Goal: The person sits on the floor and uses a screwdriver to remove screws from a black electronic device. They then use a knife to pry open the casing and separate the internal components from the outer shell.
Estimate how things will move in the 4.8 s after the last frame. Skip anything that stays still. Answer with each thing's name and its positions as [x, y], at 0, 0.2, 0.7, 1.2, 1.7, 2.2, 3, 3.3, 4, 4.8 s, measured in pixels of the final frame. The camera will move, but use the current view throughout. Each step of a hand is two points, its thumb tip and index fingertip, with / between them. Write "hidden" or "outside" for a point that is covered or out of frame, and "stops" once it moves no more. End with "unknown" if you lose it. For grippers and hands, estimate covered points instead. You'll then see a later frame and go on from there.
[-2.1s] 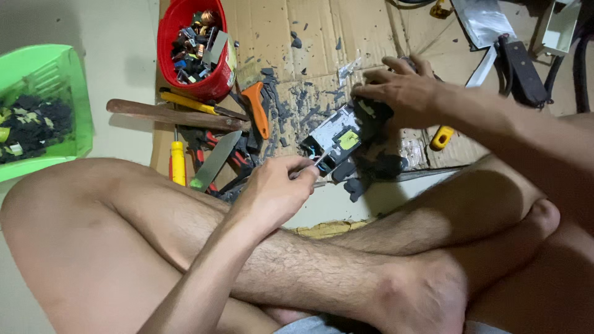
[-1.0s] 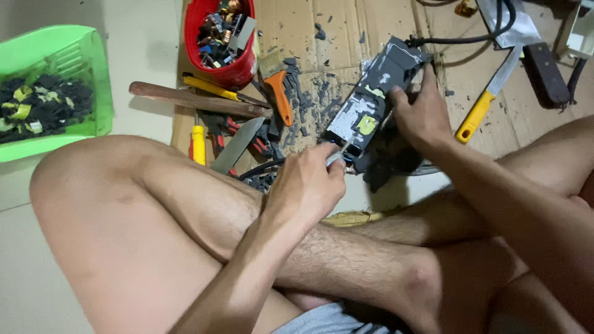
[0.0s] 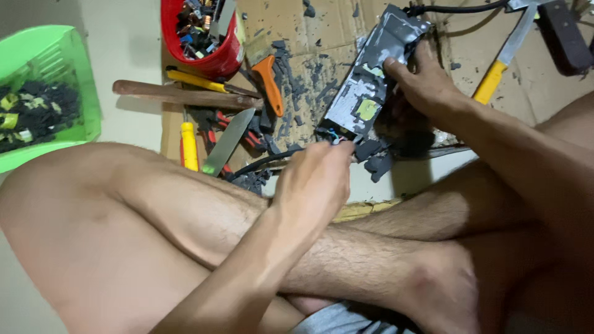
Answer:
small screwdriver with clear handle: [338, 145] [340, 145] [346, 145] [352, 146] [363, 139] [362, 140] [362, 142] [362, 142] [350, 144] [349, 147]
left hand: [334, 170]/[347, 156] [343, 161]/[350, 153] [343, 176]/[353, 176] [346, 161]/[354, 155] [356, 156]/[361, 140] [354, 166]/[357, 137] [358, 159]/[362, 146] [359, 157]/[362, 143] [354, 152]/[359, 143] [351, 161]/[348, 134]
right hand: [388, 60]/[410, 45] [387, 60]/[424, 50] [372, 61]/[408, 13] [376, 64]/[412, 13] [374, 62]/[411, 13] [375, 62]/[411, 12] [362, 120]/[380, 129] [366, 115]/[374, 132] [395, 70]/[417, 46] [363, 87]/[403, 31]

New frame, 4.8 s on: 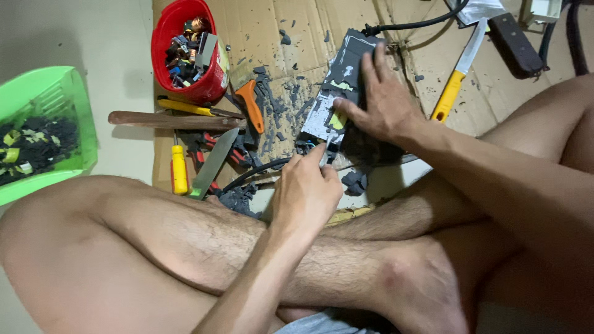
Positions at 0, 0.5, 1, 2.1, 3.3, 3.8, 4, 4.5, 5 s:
black electronic device with cables: [342, 89] [341, 90] [343, 88] [341, 86] [338, 91] [339, 90] [339, 89] [347, 90] [328, 109]
small screwdriver with clear handle: [324, 156] [324, 158] [329, 152] [330, 148] [292, 153] [307, 154] [309, 154] [296, 146] [310, 175]
left hand: [325, 168]/[323, 145] [328, 166]/[323, 159] [332, 158]/[329, 161] [335, 163]/[331, 145] [305, 147]/[307, 147] [310, 164]/[309, 155] [308, 161]/[308, 153] [302, 153]/[299, 151] [300, 189]/[296, 172]
right hand: [335, 101]/[367, 51] [352, 87]/[354, 57] [351, 89]/[353, 58] [350, 86]/[352, 55] [328, 128]/[353, 141] [337, 119]/[351, 135] [338, 123]/[350, 130] [310, 108]/[383, 83] [343, 148]/[356, 104]

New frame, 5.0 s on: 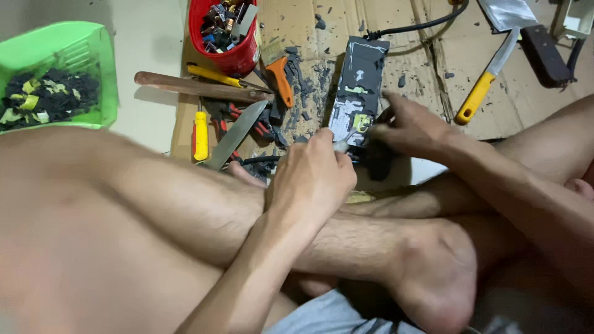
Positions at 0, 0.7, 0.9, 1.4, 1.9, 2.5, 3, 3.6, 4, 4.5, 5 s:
small screwdriver with clear handle: [342, 145] [350, 155] [353, 155] [361, 144] [358, 146] [357, 148] [359, 144] [360, 146] [359, 148] [359, 143] [336, 145]
left hand: [334, 155]/[326, 143] [351, 160]/[353, 154] [353, 159]/[353, 152] [356, 166]/[354, 161] [333, 169]/[345, 157] [352, 161]/[354, 147] [357, 152]/[361, 142] [356, 162]/[360, 150] [365, 162]/[367, 151] [363, 159]/[366, 150] [338, 152]/[338, 143]
right hand: [368, 131]/[385, 92] [370, 93]/[370, 63] [372, 92]/[373, 60] [372, 92]/[372, 60] [373, 90]/[373, 59] [373, 91]/[372, 59] [372, 93]/[371, 64] [374, 92]/[371, 63] [375, 90]/[372, 62] [375, 90]/[373, 61] [354, 127]/[370, 140]

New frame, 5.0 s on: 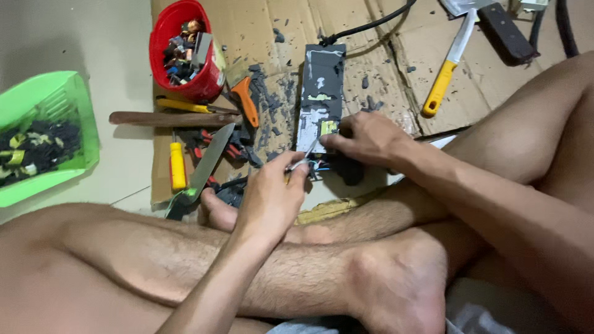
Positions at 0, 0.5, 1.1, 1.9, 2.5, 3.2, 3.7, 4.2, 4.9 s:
black electronic device with cables: [321, 100] [320, 98] [326, 97] [323, 102] [339, 106] [329, 82] [346, 117] stops
small screwdriver with clear handle: [301, 161] [304, 167] [323, 163] [287, 171] [280, 165] [274, 155] [274, 164] [278, 164] [282, 166]
left hand: [301, 169]/[304, 158] [304, 174]/[309, 167] [337, 187]/[344, 180] [287, 179]/[287, 170] [279, 173]/[281, 164] [272, 158]/[275, 152] [270, 169]/[278, 162] [274, 170]/[284, 162] [280, 167]/[286, 161]
right hand: [321, 138]/[341, 147] [366, 121]/[367, 118] [330, 115]/[347, 72] [345, 135]/[286, 122] [306, 161]/[303, 108] [287, 131]/[288, 75] [300, 157]/[304, 110] [293, 159]/[299, 109] [308, 161]/[300, 112]

